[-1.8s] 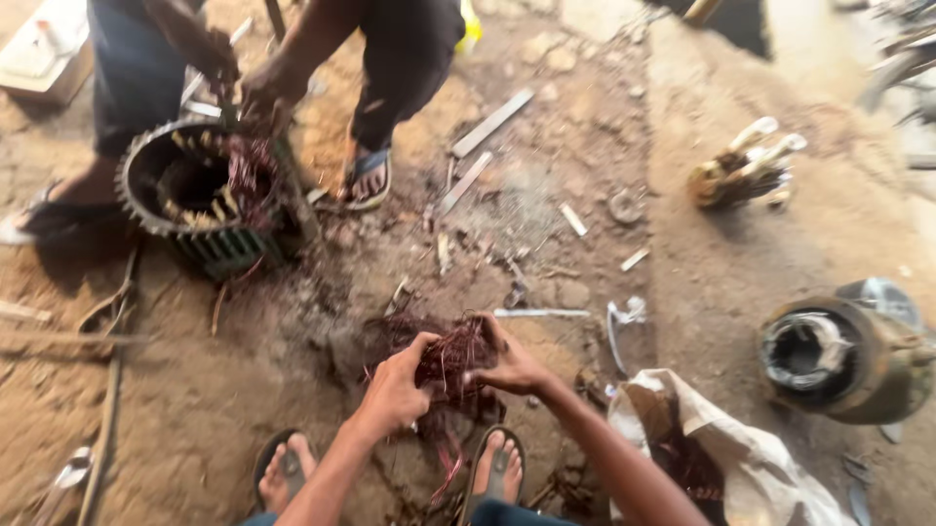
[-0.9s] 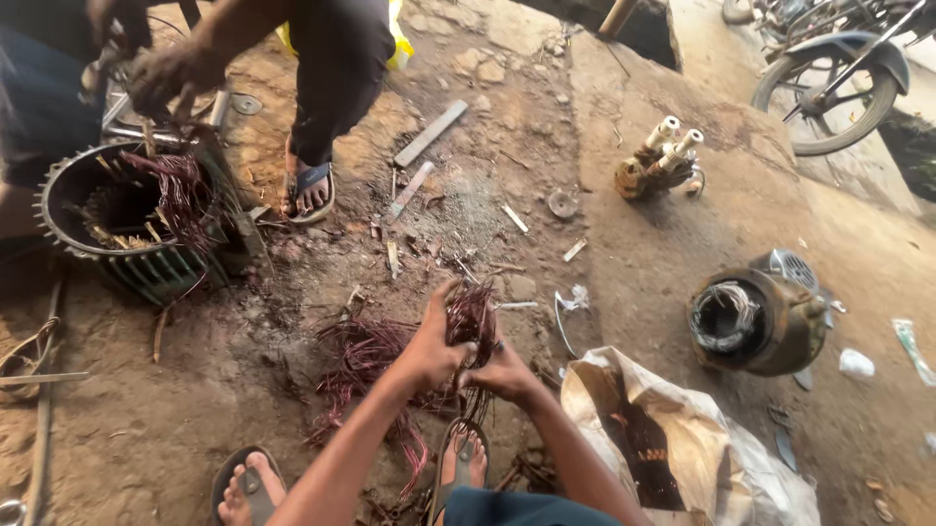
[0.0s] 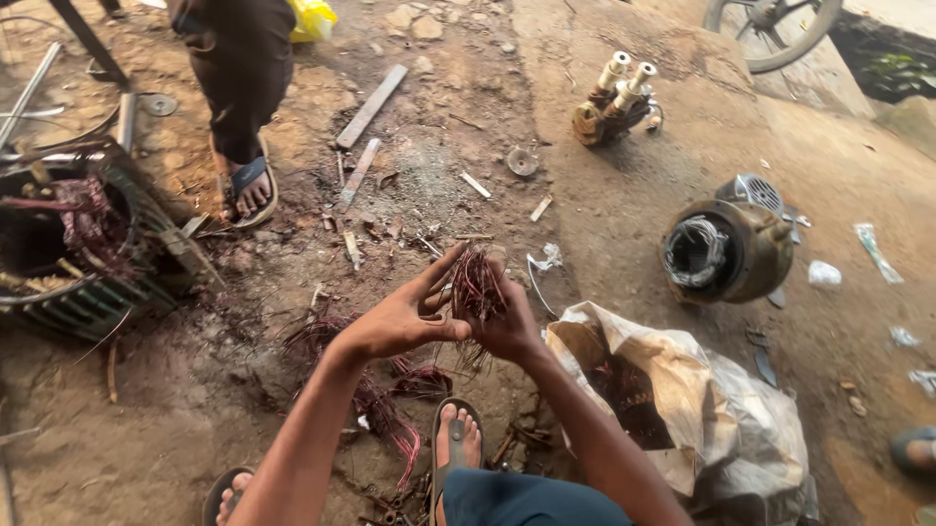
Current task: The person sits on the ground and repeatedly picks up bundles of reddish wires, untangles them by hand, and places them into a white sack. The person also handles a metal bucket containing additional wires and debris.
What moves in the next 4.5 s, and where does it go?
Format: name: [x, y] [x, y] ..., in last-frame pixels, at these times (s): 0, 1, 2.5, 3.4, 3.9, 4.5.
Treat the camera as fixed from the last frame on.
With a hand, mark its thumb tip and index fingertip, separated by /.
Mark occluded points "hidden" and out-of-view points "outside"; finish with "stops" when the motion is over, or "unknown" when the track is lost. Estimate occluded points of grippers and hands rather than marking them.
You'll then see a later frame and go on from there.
compact bundle of reddish wires: [477, 289] [622, 389] hidden hidden hidden hidden
white woven sack: [676, 412] [676, 412] [675, 395] [656, 429] [656, 416] [646, 405]
left hand: [460, 333]/[457, 241] [507, 382]/[495, 358] [499, 390]/[489, 376] [536, 392]/[534, 389] [521, 395]/[517, 386] [385, 407]/[362, 386]
right hand: [458, 305]/[462, 271] [609, 392]/[615, 354] [573, 347]/[584, 346] [609, 514]/[612, 492] [567, 442]/[571, 420] [420, 371]/[402, 332]

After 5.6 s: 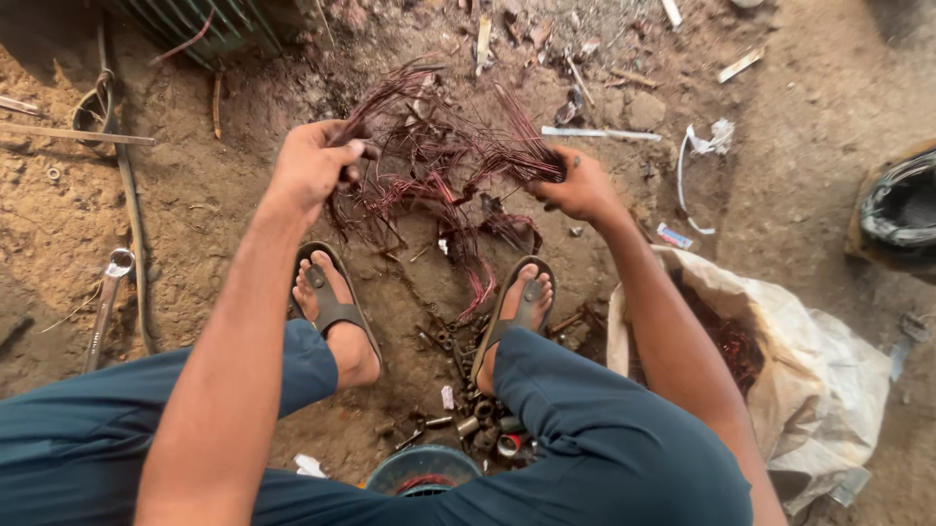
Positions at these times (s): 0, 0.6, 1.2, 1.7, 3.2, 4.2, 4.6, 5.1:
bristly bundle of reddish wires: [475, 146] [552, 186] [593, 182] [677, 164] [661, 172] [659, 186] [656, 178] [659, 173]
left hand: [364, 143]/[373, 135] [514, 219]/[503, 178] [582, 278]/[603, 239] [492, 112]/[495, 96] [434, 104]/[438, 88] [491, 242]/[500, 236] [501, 184]/[502, 183] [478, 85]/[483, 97]
right hand: [518, 184]/[525, 158] [570, 196]/[562, 175] [575, 177]/[568, 182] [682, 173]/[674, 145] [682, 161]/[649, 145] [652, 224]/[654, 185] [639, 205]/[639, 176] [640, 190]/[637, 173]

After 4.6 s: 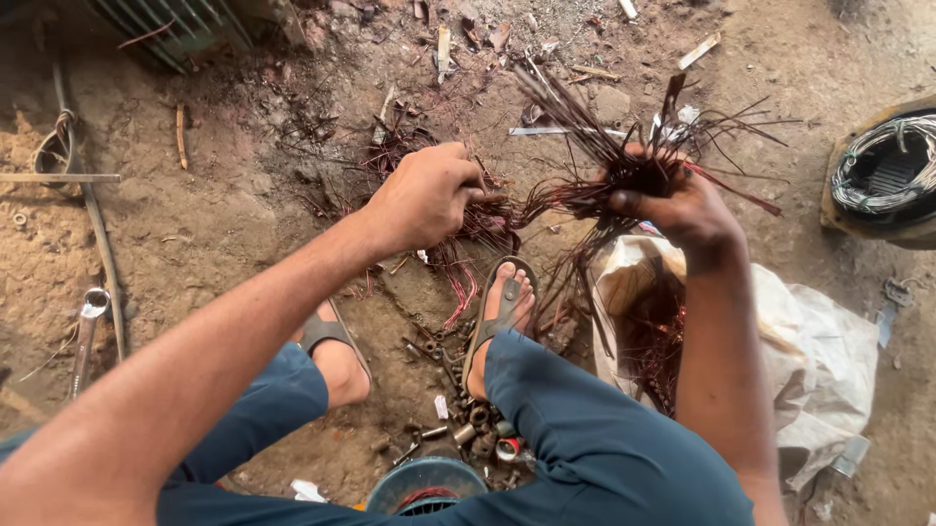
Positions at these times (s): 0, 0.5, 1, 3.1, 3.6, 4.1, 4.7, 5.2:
white woven sack: [739, 358] [739, 358] [739, 358] outside outside [764, 454] [743, 406] [743, 406]
bristly bundle of reddish wires: [629, 175] [632, 169] [758, 282] hidden hidden hidden hidden hidden
left hand: [477, 195]/[478, 194] [445, 99]/[452, 111] [347, 218]/[337, 202] outside unknown
right hand: [615, 203]/[613, 174] [615, 188]/[611, 171] [760, 284]/[752, 268] unknown

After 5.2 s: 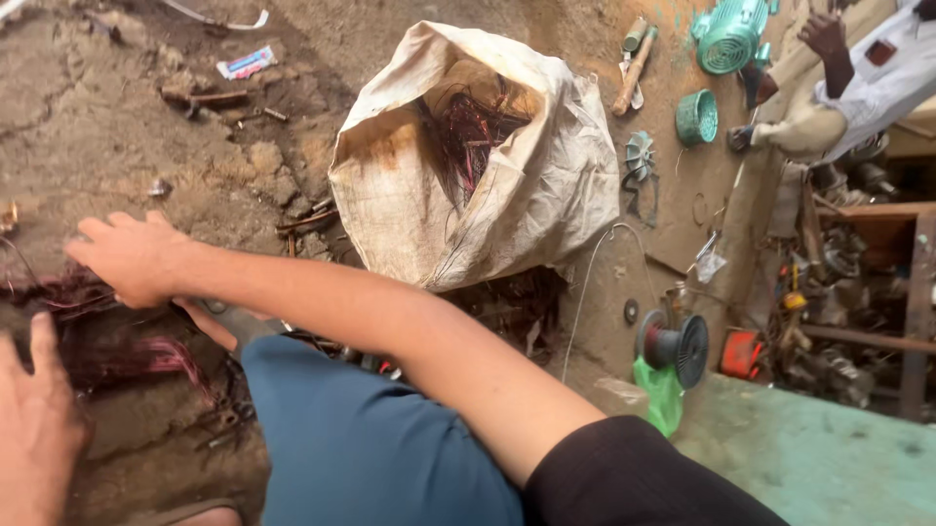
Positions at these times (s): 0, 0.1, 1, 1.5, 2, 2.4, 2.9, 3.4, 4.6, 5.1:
long twisted bundle of reddish wires: hidden hidden [102, 251] [129, 122] outside [457, 72] outside outside outside [3, 296]
left hand: [66, 387]/[36, 313] [73, 379]/[52, 327] [58, 377]/[38, 345] [51, 357]/[25, 338] outside outside outside outside [41, 345]/outside [38, 357]/outside
right hand: [106, 311]/[21, 242] [121, 303]/[45, 247] [123, 247]/[108, 223] [135, 133]/[125, 103] [388, 28]/[385, 3] [469, 90]/[459, 73] [124, 249]/[54, 173] [63, 270]/[50, 237] [93, 265]/[115, 266] [111, 284]/[131, 286]

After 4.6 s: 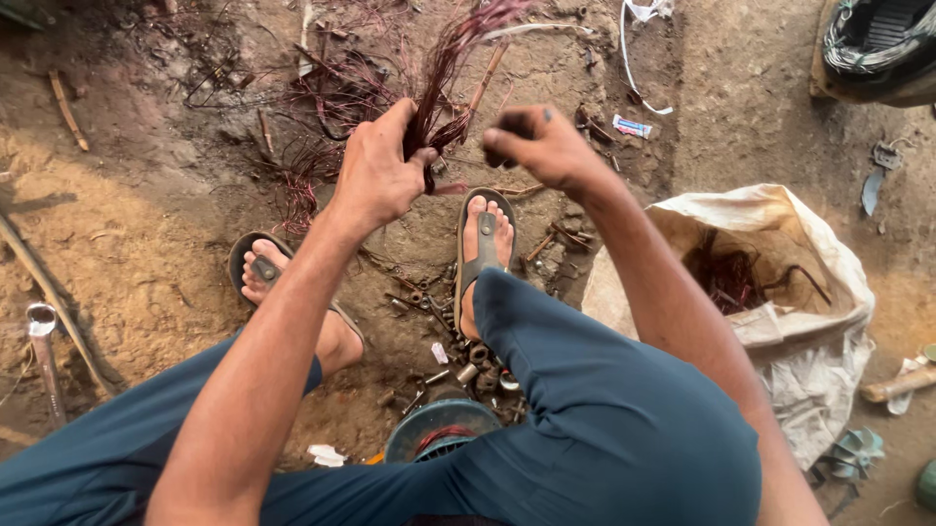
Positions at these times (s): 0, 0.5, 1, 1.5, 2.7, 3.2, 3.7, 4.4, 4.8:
long twisted bundle of reddish wires: [433, 110] [442, 119] [388, 112] [449, 139] [403, 107] [420, 123] [416, 119] [407, 102] [409, 101]
left hand: [432, 152]/[419, 133] [425, 156]/[421, 137] [371, 159]/[365, 146] [407, 176]/[414, 157] [393, 148]/[393, 121] [398, 167]/[404, 147] [390, 156]/[400, 125] [426, 137]/[407, 137] [434, 138]/[429, 134]
right hand: [482, 140]/[483, 150] [472, 156]/[472, 167] [579, 162]/[576, 156] [485, 106]/[488, 128] [472, 125]/[474, 127] [467, 153]/[465, 148] [492, 177]/[490, 174] [520, 178]/[509, 166] [514, 135]/[516, 124]

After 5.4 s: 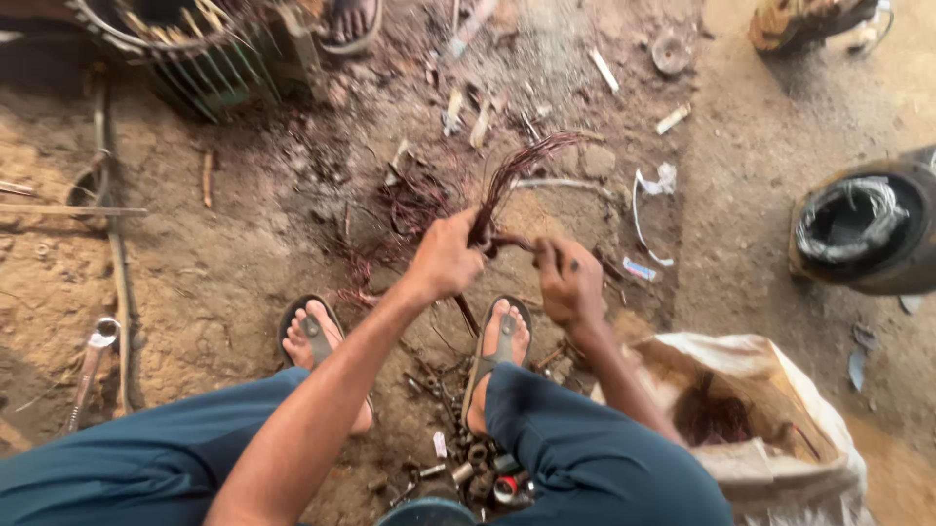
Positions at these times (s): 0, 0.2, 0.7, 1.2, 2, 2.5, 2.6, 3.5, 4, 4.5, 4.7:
long twisted bundle of reddish wires: [486, 216] [487, 215] [476, 214] [474, 211] [491, 224] [456, 203] [448, 199] [435, 192] [433, 185] [462, 212] [479, 221]
left hand: [485, 250]/[482, 240] [484, 238]/[485, 228] [488, 248]/[487, 240] [486, 241]/[474, 242] [491, 247]/[485, 242] [471, 230]/[464, 217] [466, 226]/[453, 220] [454, 217]/[441, 214] [454, 221]/[435, 218] [486, 244]/[472, 235] [500, 249]/[487, 239]
right hand: [548, 245]/[547, 260] [565, 228]/[558, 247] [594, 223]/[541, 244] [542, 253]/[538, 246] [533, 273]/[531, 262] [619, 283]/[619, 261] [645, 300]/[646, 270] [642, 307]/[637, 286] [728, 276]/[712, 253] [559, 285]/[542, 272] [569, 292]/[556, 293]

